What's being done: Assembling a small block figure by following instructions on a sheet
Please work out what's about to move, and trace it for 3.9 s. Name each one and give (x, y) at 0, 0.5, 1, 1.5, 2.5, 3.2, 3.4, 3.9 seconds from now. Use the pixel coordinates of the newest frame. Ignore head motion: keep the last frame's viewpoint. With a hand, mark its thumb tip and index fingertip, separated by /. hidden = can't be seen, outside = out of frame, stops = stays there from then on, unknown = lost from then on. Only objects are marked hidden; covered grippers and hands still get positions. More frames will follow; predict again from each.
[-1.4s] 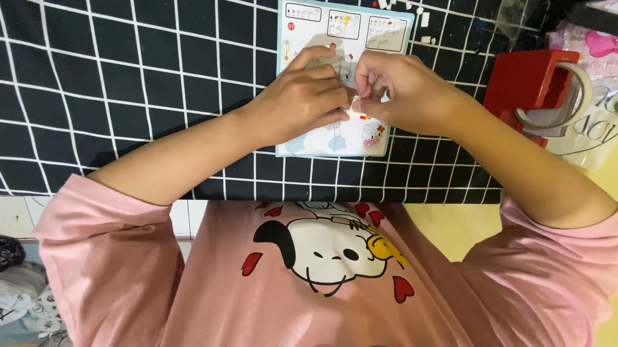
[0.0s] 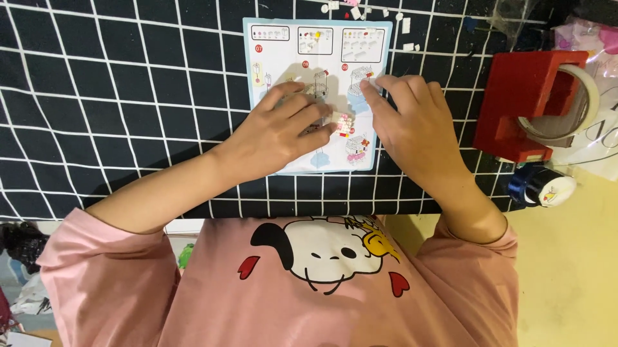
left hand: (321, 120)/(326, 127) (321, 119)/(328, 126) (329, 124)/(320, 121) (325, 128)/(313, 107) (304, 90)/(309, 89) (312, 100)/(307, 85) (311, 99)/(308, 85) (316, 119)/(316, 109)
right hand: (382, 98)/(365, 81) (378, 104)/(359, 84) (376, 106)/(360, 83) (374, 108)/(358, 82) (374, 108)/(357, 83) (374, 107)/(356, 83) (375, 108)/(357, 84) (393, 97)/(391, 98)

